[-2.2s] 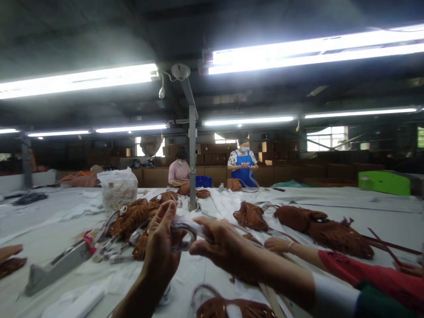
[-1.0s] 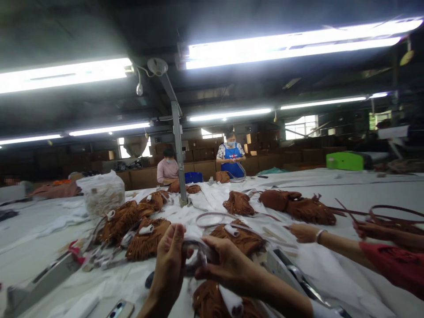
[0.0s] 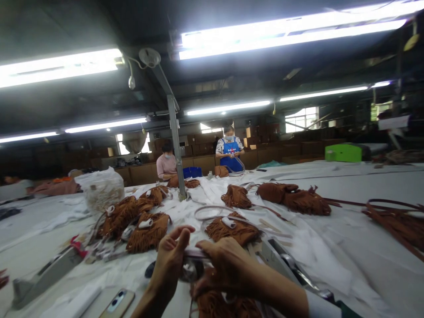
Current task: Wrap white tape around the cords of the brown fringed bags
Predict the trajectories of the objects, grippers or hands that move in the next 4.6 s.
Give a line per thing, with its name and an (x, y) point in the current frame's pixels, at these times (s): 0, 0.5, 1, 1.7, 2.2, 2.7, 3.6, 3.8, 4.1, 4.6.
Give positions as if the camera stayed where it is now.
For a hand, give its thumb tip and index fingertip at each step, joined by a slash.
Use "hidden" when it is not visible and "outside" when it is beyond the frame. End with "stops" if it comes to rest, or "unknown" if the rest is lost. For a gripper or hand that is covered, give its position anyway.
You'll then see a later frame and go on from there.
white-wrapped bag strap: (192, 262) (197, 258) (196, 253) (200, 261) (202, 255) (205, 250) (192, 262) (195, 249) (201, 250) (208, 251)
left hand: (189, 229)/(192, 233) (183, 230)/(190, 232) (178, 224)/(190, 227) (208, 241)/(206, 240) (204, 234)/(201, 235) (203, 232)/(199, 236) (186, 232)/(187, 231) (174, 228)/(180, 229) (212, 241)/(208, 239) (220, 260)/(213, 236)
right hand: (195, 296)/(202, 258) (202, 267)/(208, 261) (199, 266)/(205, 254) (203, 275)/(207, 268) (199, 272)/(202, 259) (199, 268)/(203, 258) (209, 277)/(215, 253) (198, 264)/(201, 255) (201, 268)/(211, 261) (208, 262)/(214, 260)

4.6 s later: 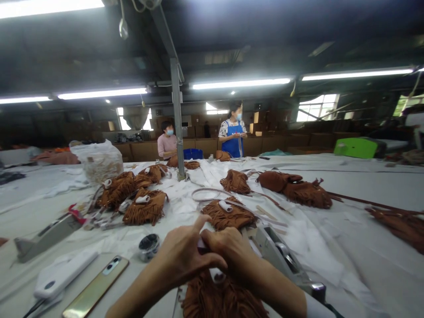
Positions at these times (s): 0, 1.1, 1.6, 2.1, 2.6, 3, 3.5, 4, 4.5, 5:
white-wrapped bag strap: (204, 238) (199, 224) (180, 205) (192, 203) (203, 209) (210, 218) (215, 229) (212, 234) (218, 230) (222, 239)
left hand: (216, 252)/(210, 224) (210, 224)/(207, 218) (189, 191)/(186, 198) (201, 189)/(197, 196) (209, 188)/(204, 193) (205, 195)/(204, 201) (203, 201)/(210, 209) (216, 211)/(212, 213) (227, 222)/(224, 226) (216, 214)/(218, 221)
right hand: (202, 250)/(209, 248) (201, 236)/(202, 231) (219, 290)/(214, 266) (237, 245)/(233, 237) (208, 206)/(207, 209) (215, 223)/(216, 227) (218, 234)/(220, 232) (225, 225)/(224, 231) (223, 243)/(225, 243) (220, 240)/(227, 241)

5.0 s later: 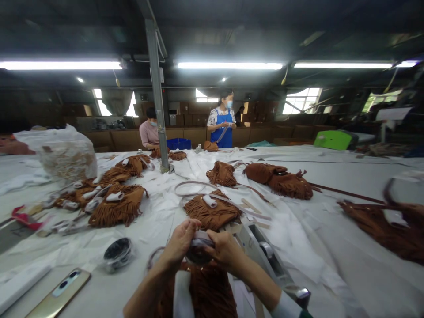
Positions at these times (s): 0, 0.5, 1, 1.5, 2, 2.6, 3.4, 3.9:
white-wrapped bag strap: (199, 247) (201, 257) (183, 255) (172, 256) (181, 271) (191, 275) (180, 274) (183, 281)
brown fringed bag: (194, 291) (194, 291) (194, 291) (182, 305) (175, 316) stops
small cardboard strip: hidden hidden hidden hidden hidden hidden (226, 243) (193, 293)
left hand: (192, 218)/(196, 224) (202, 253)/(201, 261) (179, 240)/(176, 256) (169, 242)/(167, 259) (175, 258)/(175, 271) (188, 272)/(186, 278) (173, 259)/(171, 273) (178, 265)/(177, 277)
right hand: (198, 248)/(206, 247) (204, 260)/(208, 255) (225, 267)/(226, 253) (206, 288)/(204, 273) (176, 277)/(191, 267) (190, 284)/(199, 269) (229, 251)/(226, 250) (198, 293)/(192, 307)

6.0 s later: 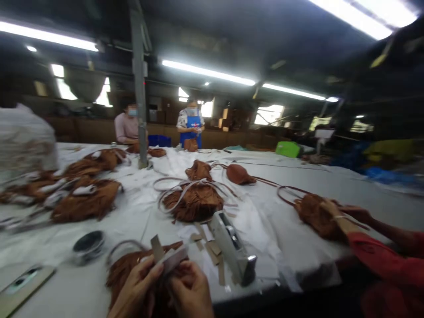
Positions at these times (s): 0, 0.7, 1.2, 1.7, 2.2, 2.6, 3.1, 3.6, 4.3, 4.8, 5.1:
white-wrapped bag strap: (172, 262) (171, 263) (173, 264) (168, 269) (170, 270) (177, 275) (174, 274) (170, 263) (174, 269) (177, 272) (181, 281)
small cardboard strip: (158, 249) (162, 254) (170, 254) (166, 257) (168, 254) (170, 258) (171, 255) (168, 259) (170, 262) (171, 257) (172, 261)
left hand: (162, 265)/(168, 260) (166, 271)/(176, 269) (171, 262)/(172, 271) (167, 258)/(180, 263) (166, 249)/(174, 263) (172, 253)/(179, 267) (176, 276)/(178, 270) (176, 256)/(175, 261) (171, 248)/(170, 269) (176, 255)/(176, 257) (175, 257)/(175, 261)
right hand: (172, 274)/(173, 269) (172, 260)/(168, 259) (175, 260)/(174, 250) (174, 275)/(166, 264) (175, 274)/(169, 270) (172, 281)/(169, 263) (179, 275)/(174, 263) (180, 254)/(171, 260) (179, 255)/(172, 252) (178, 250)/(172, 252) (178, 250)/(175, 246)

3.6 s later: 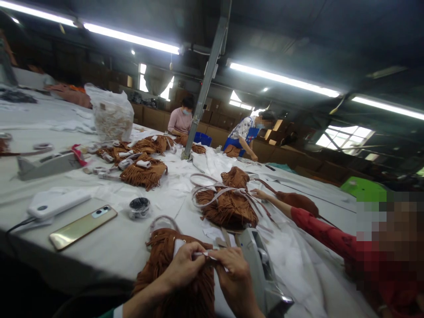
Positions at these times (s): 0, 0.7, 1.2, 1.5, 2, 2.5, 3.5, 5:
white-wrapped bag strap: (204, 258) (206, 266) (208, 270) (209, 281) (207, 276) (206, 277) (203, 272) (202, 277)
small cardboard strip: (203, 254) (203, 257) (204, 253) (205, 258) (203, 260) (202, 260) (197, 257) (203, 264)
left hand: (211, 254)/(207, 258) (205, 244)/(202, 264) (210, 254)/(208, 255) (208, 255)/(206, 258) (206, 260)/(203, 265) (206, 260)/(202, 265) (201, 260)/(197, 259) (204, 268)/(200, 266)
right hand: (216, 256)/(207, 256) (214, 256)/(208, 249) (213, 250)/(206, 249) (213, 250)/(209, 244) (289, 283)/(285, 294) (281, 289)/(279, 297) (293, 317)/outside (206, 265)/(202, 277)

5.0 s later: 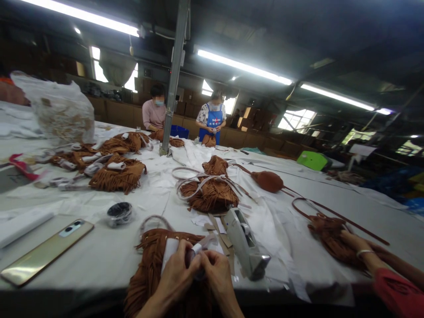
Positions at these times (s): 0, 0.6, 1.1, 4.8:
white-wrapped bag strap: (197, 261) (199, 262) (204, 249) hidden
right hand: (199, 250)/(197, 261) (197, 255)/(205, 246) (199, 257)/(200, 258) unknown

